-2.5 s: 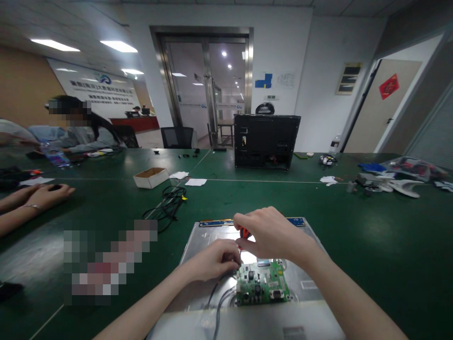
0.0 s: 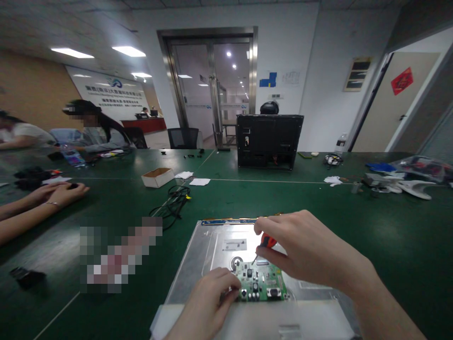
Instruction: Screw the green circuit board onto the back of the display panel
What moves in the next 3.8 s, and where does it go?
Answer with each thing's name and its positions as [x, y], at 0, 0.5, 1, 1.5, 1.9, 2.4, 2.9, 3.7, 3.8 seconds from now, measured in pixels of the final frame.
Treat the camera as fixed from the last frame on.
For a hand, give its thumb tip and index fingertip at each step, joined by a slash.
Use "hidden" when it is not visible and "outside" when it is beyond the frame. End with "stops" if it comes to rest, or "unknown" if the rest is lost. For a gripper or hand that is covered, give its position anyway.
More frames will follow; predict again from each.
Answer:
orange-handled screwdriver: [265, 245] [265, 242] [259, 246] [258, 246] [258, 246] [255, 253] [246, 270] [242, 276] [242, 277]
right hand: [261, 251]/[263, 244] [261, 248]/[262, 240] [255, 251]/[256, 244] [254, 250]/[253, 242] [254, 250]/[253, 243] [253, 259]/[251, 251] [244, 281]/[244, 272] [244, 285]/[238, 277] [241, 289]/[240, 276]

